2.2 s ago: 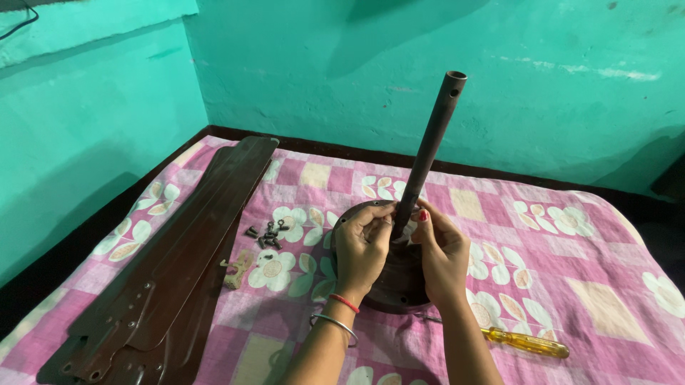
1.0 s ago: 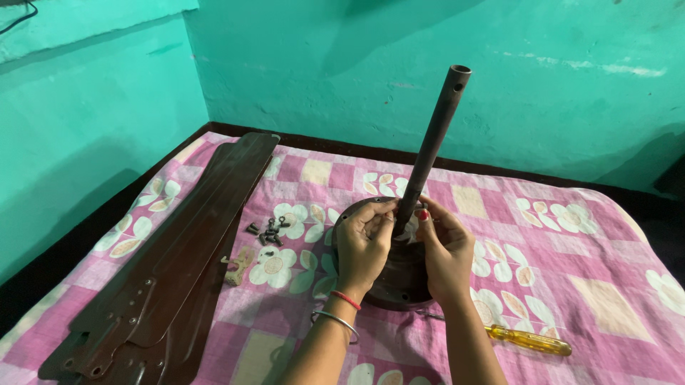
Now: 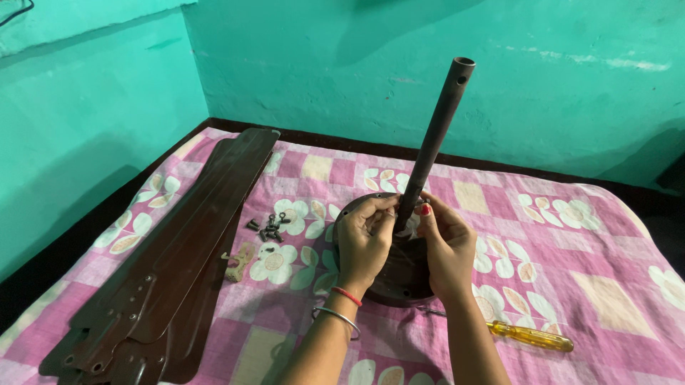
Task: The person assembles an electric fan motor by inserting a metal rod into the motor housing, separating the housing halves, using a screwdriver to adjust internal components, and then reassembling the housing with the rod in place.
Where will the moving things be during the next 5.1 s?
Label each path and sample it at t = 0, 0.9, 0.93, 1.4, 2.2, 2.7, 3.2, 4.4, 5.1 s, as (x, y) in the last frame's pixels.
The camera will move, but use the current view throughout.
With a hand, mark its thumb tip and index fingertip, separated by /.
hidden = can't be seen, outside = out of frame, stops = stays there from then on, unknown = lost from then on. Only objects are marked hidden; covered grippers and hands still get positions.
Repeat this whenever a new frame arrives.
long dark bolt: hidden hidden hidden hidden (410, 204) (408, 202) (408, 201) (394, 198) (383, 202)
small metal nut: (425, 201) (425, 204) (425, 204) (426, 205) (426, 207) (405, 331) stops
left hand: (392, 209)/(400, 200) (393, 210)/(401, 200) (393, 210)/(401, 200) (392, 210)/(400, 201) (392, 211)/(399, 202) (398, 206)/(401, 194) (397, 203)/(400, 197) (383, 199)/(387, 193) (374, 202)/(381, 198)
right hand: (423, 209)/(421, 194) (424, 213)/(427, 192) (424, 213)/(426, 193) (425, 212)/(423, 195) (430, 212)/(424, 200) (429, 212)/(423, 201) (422, 213)/(424, 203) (420, 223)/(418, 203) (410, 243)/(419, 224)

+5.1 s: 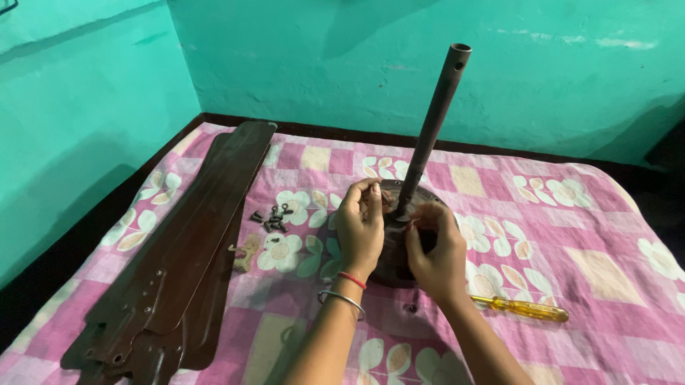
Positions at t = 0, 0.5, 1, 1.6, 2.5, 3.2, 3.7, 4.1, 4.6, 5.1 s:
long dark bolt: (385, 187) (390, 190) (348, 204) (251, 213) hidden (291, 244) (281, 241) stops
small metal nut: (411, 308) (412, 314) (398, 296) (287, 234) (284, 219) (286, 228) stops
left hand: (377, 188)/(383, 183) (387, 195)/(390, 191) (346, 206)/(347, 201) (249, 210)/(245, 203) (267, 235)/(273, 230) (265, 238)/(271, 234) (320, 256)/(320, 223) (320, 256)/(326, 218) (322, 244)/(325, 215) (315, 218)/(336, 209)
right hand: (413, 226)/(420, 207) (414, 325)/(414, 308) (409, 310)/(397, 297) (292, 236)/(289, 228) (295, 223)/(286, 213) (285, 209)/(284, 204) (323, 231)/(317, 217) (427, 192)/(443, 181) (420, 166)/(393, 195) (418, 167)/(397, 189)

